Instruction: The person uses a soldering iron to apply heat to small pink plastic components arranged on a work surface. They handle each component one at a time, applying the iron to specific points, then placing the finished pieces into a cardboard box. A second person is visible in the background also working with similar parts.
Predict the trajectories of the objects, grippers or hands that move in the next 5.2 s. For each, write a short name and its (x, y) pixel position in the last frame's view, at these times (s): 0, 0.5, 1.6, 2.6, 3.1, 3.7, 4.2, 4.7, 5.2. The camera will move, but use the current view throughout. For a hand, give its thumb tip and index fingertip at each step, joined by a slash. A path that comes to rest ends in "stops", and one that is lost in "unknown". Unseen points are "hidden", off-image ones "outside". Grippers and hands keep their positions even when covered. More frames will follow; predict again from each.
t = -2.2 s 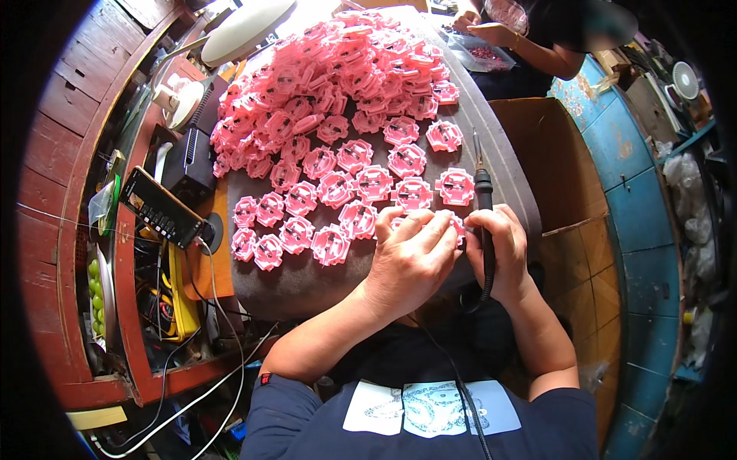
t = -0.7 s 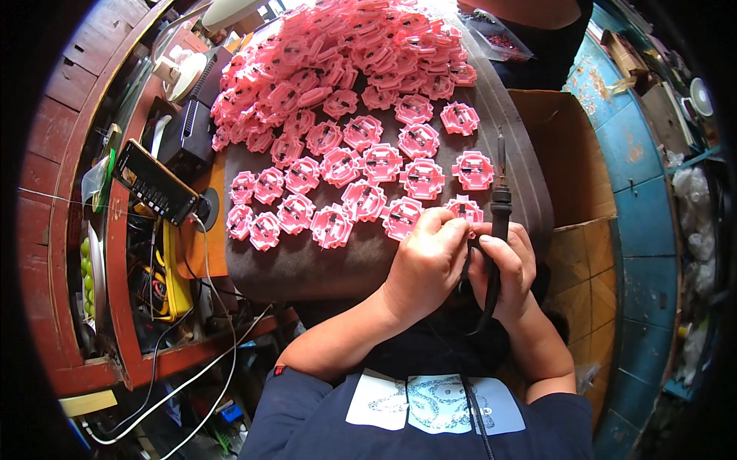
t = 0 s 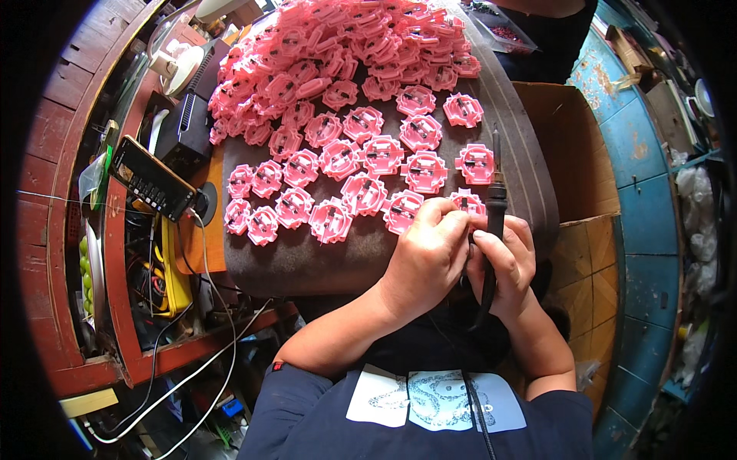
black soldering iron: (496, 202) (531, 235) (521, 275) (518, 123) (566, 172) (534, 194) (542, 187) (546, 196) (561, 221)
pink plastic component: (466, 207) (465, 211) (467, 211) (466, 211) (480, 200) (480, 173) stops
pink plastic component: (476, 163) (476, 163) (476, 163) (476, 163) (528, 197) (504, 213) stops
left hand: (467, 236)/(476, 218) (461, 235)/(469, 222) (457, 237)/(466, 224) (459, 233)/(468, 222) (475, 220)/(478, 212) (492, 244)/(508, 228) (497, 235)/(507, 224) (496, 233)/(504, 221) (495, 231)/(497, 227)
right hand: (469, 249)/(474, 234) (523, 295)/(538, 252) (528, 322)/(536, 288) (506, 170)/(506, 145) (539, 216)/(543, 193) (507, 243)/(520, 221) (513, 235)/(527, 214) (511, 239)/(524, 226) (533, 279)/(554, 246)

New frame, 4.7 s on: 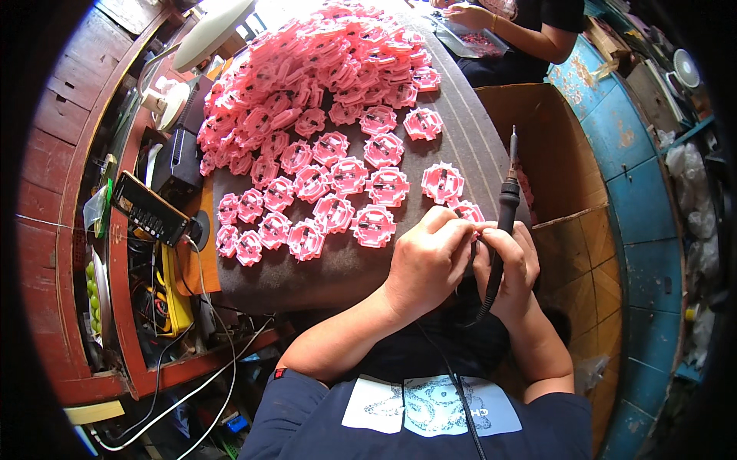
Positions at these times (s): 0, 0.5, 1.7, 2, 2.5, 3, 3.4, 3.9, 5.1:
black soldering iron: (509, 197) (525, 219) (508, 279) (508, 279) (534, 240) (530, 186) (518, 182) (517, 184) (492, 184)
pink plastic component: (466, 217) (466, 220) (465, 219) (464, 220) (465, 220) (468, 219) (467, 220) (466, 220) (478, 182)
pink plastic component: (373, 225) (373, 225) (373, 225) (373, 225) (373, 225) (373, 225) (373, 225) (373, 225) (412, 225)
left hand: (466, 239)/(472, 226) (464, 237)/(464, 233) (458, 237)/(465, 230) (458, 237)/(465, 229) (457, 238)/(464, 231) (461, 237)/(466, 228) (463, 236)/(470, 227) (462, 237)/(468, 228) (418, 252)/(424, 237)
right hand: (480, 243)/(486, 229) (502, 280)/(519, 245) (518, 309)/(520, 299) (518, 310)/(520, 300) (523, 285)/(533, 265) (470, 249)/(494, 224) (464, 245)/(488, 214) (461, 242)/(486, 214) (442, 250)/(455, 230)

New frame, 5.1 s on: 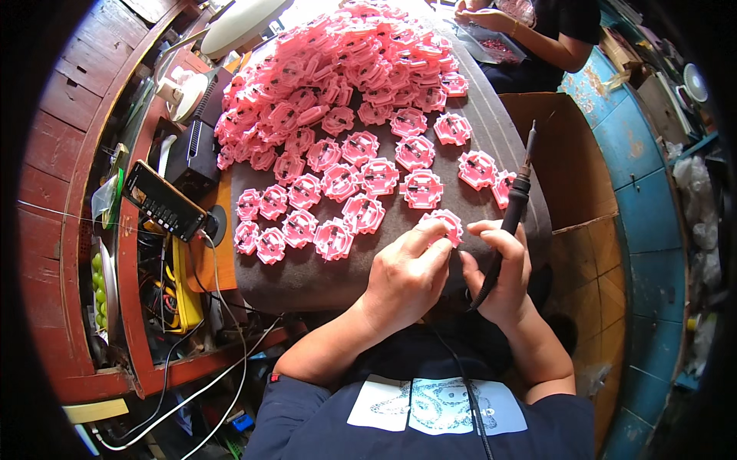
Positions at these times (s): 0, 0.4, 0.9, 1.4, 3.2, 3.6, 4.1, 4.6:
black soldering iron: (519, 191) (500, 192) (515, 191) (506, 206) (495, 286) (516, 246) (504, 189) (496, 186)
right hand: (467, 254)/(485, 235) (459, 252)/(468, 238) (466, 248)/(480, 232) (454, 256)/(466, 244) (502, 328)/(506, 309) (507, 294)/(512, 280) (453, 255)/(468, 226) (454, 249)/(462, 214)

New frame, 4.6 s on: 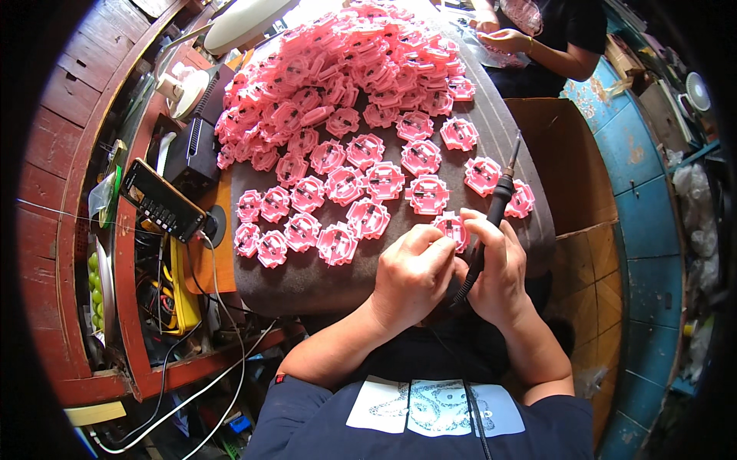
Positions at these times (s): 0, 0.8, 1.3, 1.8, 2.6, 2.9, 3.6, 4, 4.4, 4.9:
black soldering iron: (502, 193) (526, 222) (497, 292) (492, 296) (513, 212) (507, 203) stops
right hand: (458, 255)/(468, 221) (483, 280)/(493, 255) (505, 337)/(504, 312) (502, 338)/(500, 315) (483, 266)/(489, 248) (457, 256)/(478, 227) (453, 257)/(475, 228) (454, 257)/(475, 230) (453, 256)/(476, 229) (454, 256)/(471, 224)

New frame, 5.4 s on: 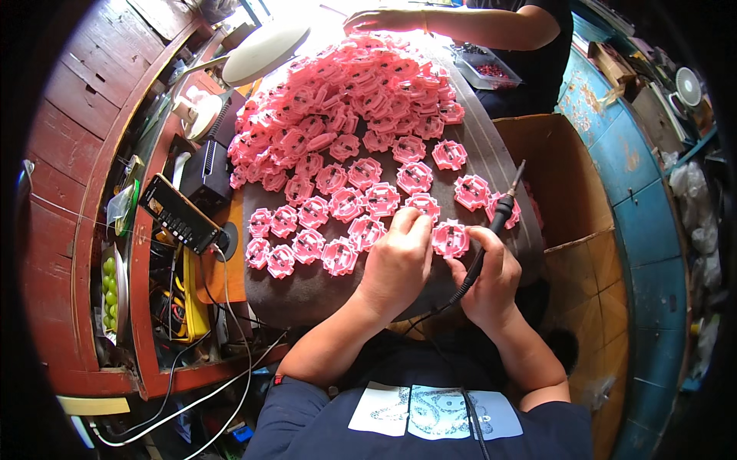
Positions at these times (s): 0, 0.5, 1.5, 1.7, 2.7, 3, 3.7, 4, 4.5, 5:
black soldering iron: (504, 209) (533, 201) (489, 221) (489, 217) (492, 231) (494, 255) (472, 293) (472, 293) (501, 274) (523, 199)
pink plastic component: (450, 239) (480, 213) stops
pink plastic component: (421, 209) (430, 236) (441, 243) (441, 242) (439, 237) (435, 237) stops
left hand: (429, 239)/(430, 221) (430, 260)/(433, 250) (435, 270)/(442, 250) (439, 268)/(447, 253) (438, 259)/(442, 248) (435, 256)/(441, 245) stops
right hand: (451, 260)/(474, 229) (482, 242)/(499, 218) (450, 267)/(458, 253) (450, 266)/(458, 250) (449, 280)/(458, 265) (478, 317)/(494, 279) (480, 325)/(481, 304) (479, 325)/(480, 304) (495, 308)/(503, 286) (489, 244)/(500, 219)

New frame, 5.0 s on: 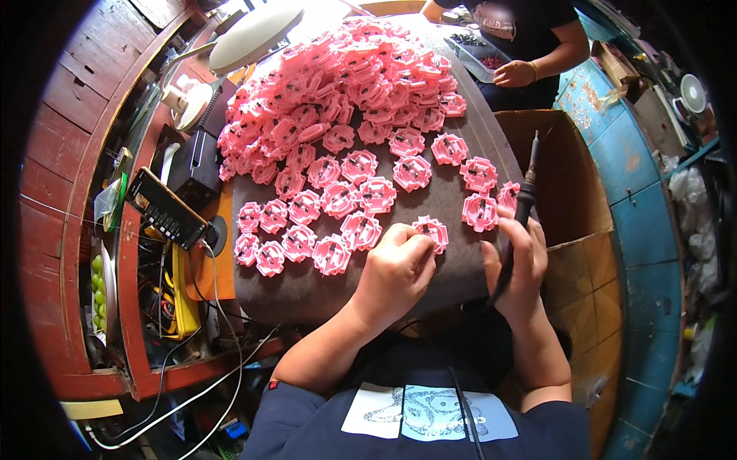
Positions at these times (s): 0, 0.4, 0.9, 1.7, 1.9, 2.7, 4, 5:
black soldering iron: (525, 199) (508, 141) (466, 118) (582, 159) (543, 189) (497, 201) (497, 295) (506, 285)
pink plastic component: (430, 235) (427, 236) (430, 234) (491, 175) stops
pink plastic component: (449, 149) (449, 149) (449, 148) (520, 181) (491, 219) (451, 236) stops
left hand: (428, 255)/(433, 245) (429, 255)/(433, 246) (434, 254)/(437, 243) (492, 191)/(493, 180) (474, 233)/(482, 207) (452, 255)/(455, 245) (451, 257)/(451, 249) (449, 257)/(450, 250)
right hand: (488, 245)/(501, 220) (477, 199)/(487, 161) (475, 158)/(450, 135) (541, 201)/(561, 178) (509, 233)/(522, 214) (466, 252)/(480, 235) (499, 335)/(500, 311) (504, 323)/(509, 303)

